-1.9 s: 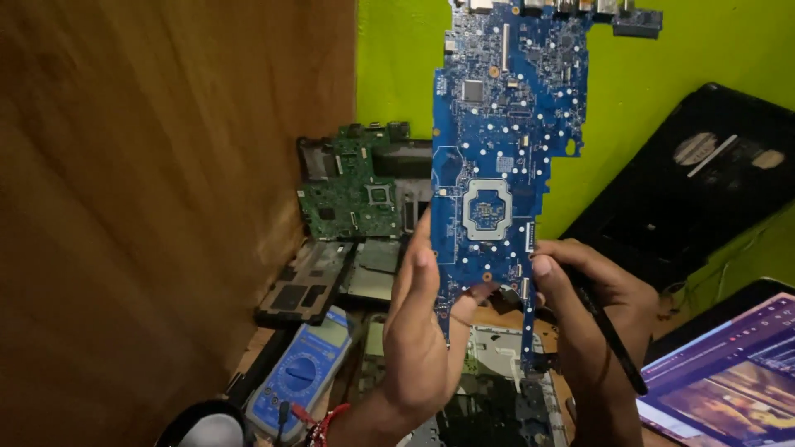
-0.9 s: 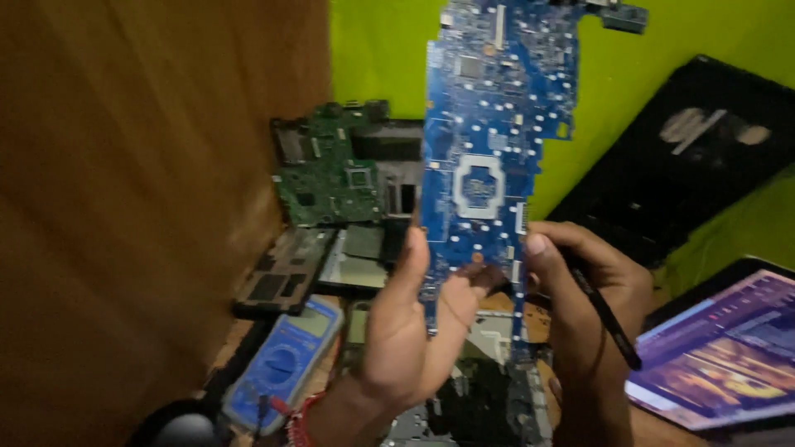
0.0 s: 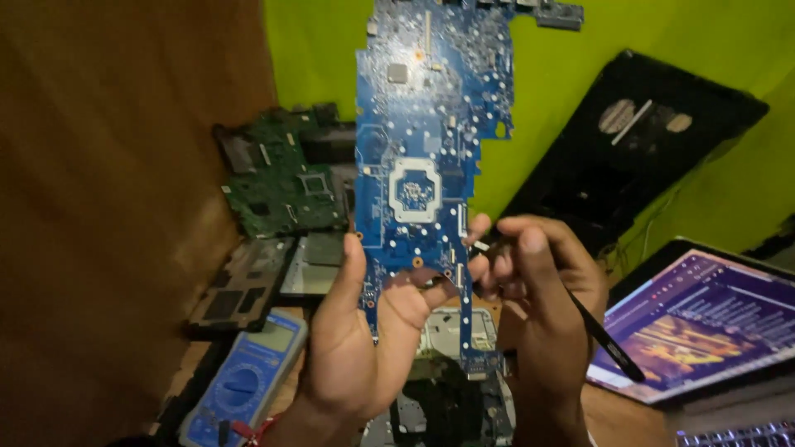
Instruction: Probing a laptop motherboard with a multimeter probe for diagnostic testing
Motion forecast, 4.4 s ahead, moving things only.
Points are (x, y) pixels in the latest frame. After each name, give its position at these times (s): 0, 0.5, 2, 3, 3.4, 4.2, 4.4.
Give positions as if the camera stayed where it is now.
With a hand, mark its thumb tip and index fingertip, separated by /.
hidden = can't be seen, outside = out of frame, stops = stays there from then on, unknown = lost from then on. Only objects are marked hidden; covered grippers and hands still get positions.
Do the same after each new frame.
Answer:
blue laptop motherboard: (420, 137) (420, 131) (435, 135) stops
black tweezers: (591, 325) (608, 343) (568, 283) (562, 299) (562, 304) (560, 301) (557, 299)
left hand: (356, 235)/(450, 224) (347, 243)/(437, 193) (364, 240)/(438, 209) (355, 238)/(446, 227) (355, 239)/(437, 209) (351, 240)/(438, 201) (350, 240)/(430, 200)
right hand: (539, 236)/(507, 230) (594, 240)/(574, 234) (535, 242)/(545, 240) (528, 258)/(536, 266) (530, 266)/(538, 271) (535, 262)/(542, 262) (530, 259)/(532, 259)

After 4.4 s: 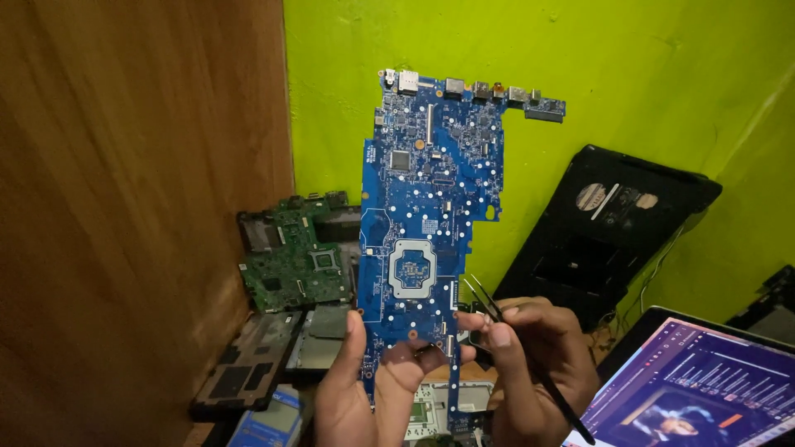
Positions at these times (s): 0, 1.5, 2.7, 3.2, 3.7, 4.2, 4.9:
blue laptop motherboard: (419, 220) (418, 223) (468, 241) (474, 248) (461, 245) (460, 249) (473, 252)
black tweezers: (528, 356) (531, 359) (584, 327) (595, 331) (590, 330) (584, 328) (606, 333)
left hand: (351, 308)/(419, 273) (355, 307)/(412, 281) (386, 311)/(454, 295) (389, 312)/(454, 294) (385, 311)/(449, 298) (387, 318)/(456, 307) (398, 322)/(468, 319)
right hand: (502, 322)/(505, 321) (488, 321)/(492, 322) (565, 295)/(575, 292) (582, 302)/(585, 292) (572, 301)/(568, 298) (566, 300)/(562, 297) (593, 304)/(593, 296)

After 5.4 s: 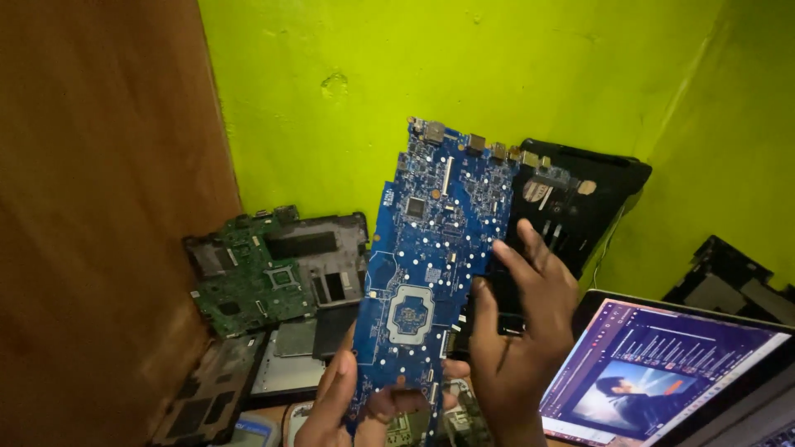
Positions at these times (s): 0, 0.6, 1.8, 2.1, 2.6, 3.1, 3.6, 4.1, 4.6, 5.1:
blue laptop motherboard: (425, 263) (440, 299) (448, 282) (449, 287) (439, 282) (421, 275) (383, 259) (375, 261) stops
black tweezers: (516, 309) (501, 295) (485, 349) (495, 353) (490, 350) (466, 340) (441, 350) (407, 363) (394, 366) (394, 360)
left hand: (348, 345)/(402, 313) (413, 408)/(410, 340) (352, 350)/(336, 314) (351, 345)/(357, 310) (349, 350)/(339, 317) (346, 359)/(313, 318) (316, 350)/(273, 339) (308, 350)/(297, 308) (311, 354)/(280, 327) (313, 356)/(296, 319)
right hand: (485, 283)/(498, 245) (466, 289)/(477, 257) (429, 335)/(483, 346) (442, 335)/(491, 362) (427, 333)/(451, 368) (423, 325)/(456, 351) (525, 292)/(525, 295) (392, 359)/(401, 337) (373, 368)/(387, 364) (382, 380)/(367, 363)

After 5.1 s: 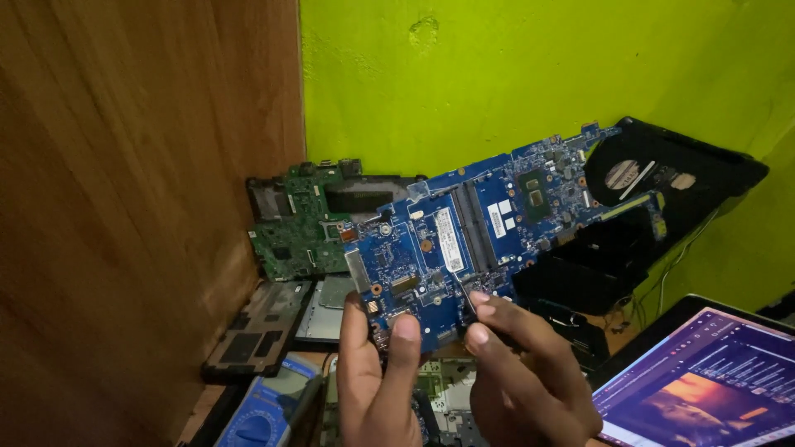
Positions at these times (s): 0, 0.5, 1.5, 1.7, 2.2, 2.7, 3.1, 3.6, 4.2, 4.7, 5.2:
blue laptop motherboard: (479, 228) (492, 240) (495, 250) (479, 238) (477, 257) (474, 276) (496, 283) (492, 258) (493, 258) (494, 252) (512, 263)
black tweezers: (494, 333) hidden hidden (574, 328) (558, 301) (543, 307) (568, 342) (577, 338) (582, 301) (586, 303) hidden
white sticker label: (450, 240) (450, 240) (450, 240) (450, 240) (478, 257) (487, 267) (533, 273) (543, 246) (515, 243) (524, 240) (531, 242)
left hand: (407, 313)/(379, 273) (416, 314)/(361, 303) (421, 319)/(379, 294) (417, 322)/(384, 281) (440, 332)/(425, 302) (461, 344)/(461, 336) (463, 342)/(463, 338) (426, 320)/(373, 296) (425, 318)/(372, 292) (405, 312)/(370, 278) (408, 324)/(393, 281)
right hand: (473, 351)/(470, 331) (508, 335)/(530, 308) (540, 357)/(542, 303) (494, 298)/(509, 274) (480, 282)/(480, 280) (505, 281)/(501, 278) (574, 275)/(562, 275) (557, 270)/(558, 263) (529, 290)/(516, 246) (543, 300)/(535, 244) (631, 360)/(617, 308)

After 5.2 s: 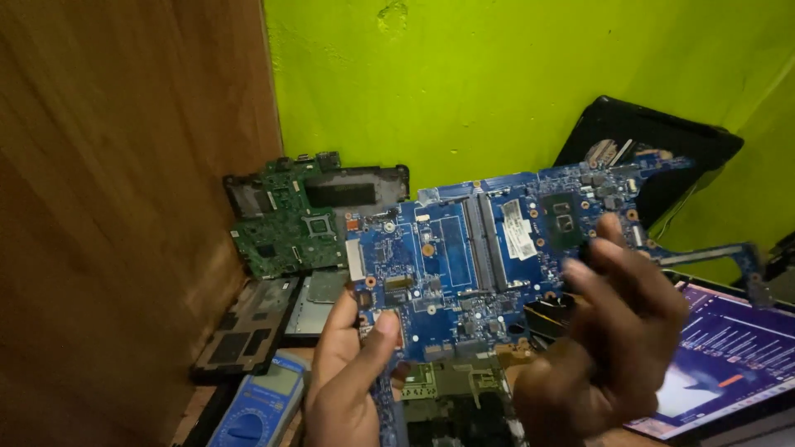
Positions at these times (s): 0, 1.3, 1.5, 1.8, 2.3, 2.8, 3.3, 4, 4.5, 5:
blue laptop motherboard: (489, 242) (478, 227) (479, 226) (479, 227) (470, 235) (461, 235) (471, 239) (477, 239) (458, 234) (424, 224)
black tweezers: hidden (607, 327) (595, 328) (629, 319) (545, 353) (555, 313) (570, 344) (538, 349) (513, 330) (492, 314)
left hand: (387, 308)/(374, 268) (384, 314)/(359, 263) (385, 314)/(360, 262) (382, 314)/(363, 261) (378, 314)/(356, 281) (382, 314)/(349, 283) (385, 318)/(364, 284) (386, 321)/(358, 284) (374, 313)/(340, 282) (371, 323)/(342, 283)
right hand: (601, 330)/(586, 279) (646, 384)/(704, 285) (650, 392)/(670, 288) (652, 371)/(631, 316) (499, 306)/(530, 322) (522, 310)/(546, 306) (529, 326)/(556, 327) (512, 345)/(541, 348) (498, 354)/(508, 329) (438, 308)/(433, 279)

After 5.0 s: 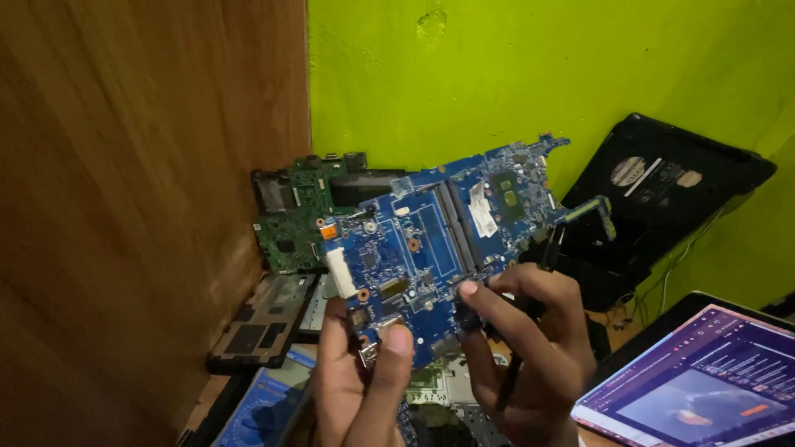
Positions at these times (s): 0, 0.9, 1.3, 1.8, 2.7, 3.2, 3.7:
blue laptop motherboard: (461, 228) (508, 240) (498, 242) (490, 243) (466, 222) (519, 237) (519, 239)
black tweezers: (528, 323) (591, 347) (600, 351) (595, 351) (603, 354) (609, 356) (591, 371)
left hand: (404, 323)/(370, 282) (493, 349)/(490, 283) (500, 373)/(509, 314) (502, 389)/(511, 342) (396, 264)/(363, 220) (430, 334)/(389, 301) (437, 342)/(384, 307)
right hand: (471, 313)/(470, 284) (515, 334)/(531, 298) (535, 312)/(556, 279) (537, 302)/(555, 268) (499, 319)/(515, 300) (577, 336)/(600, 335) (574, 387)/(581, 336)

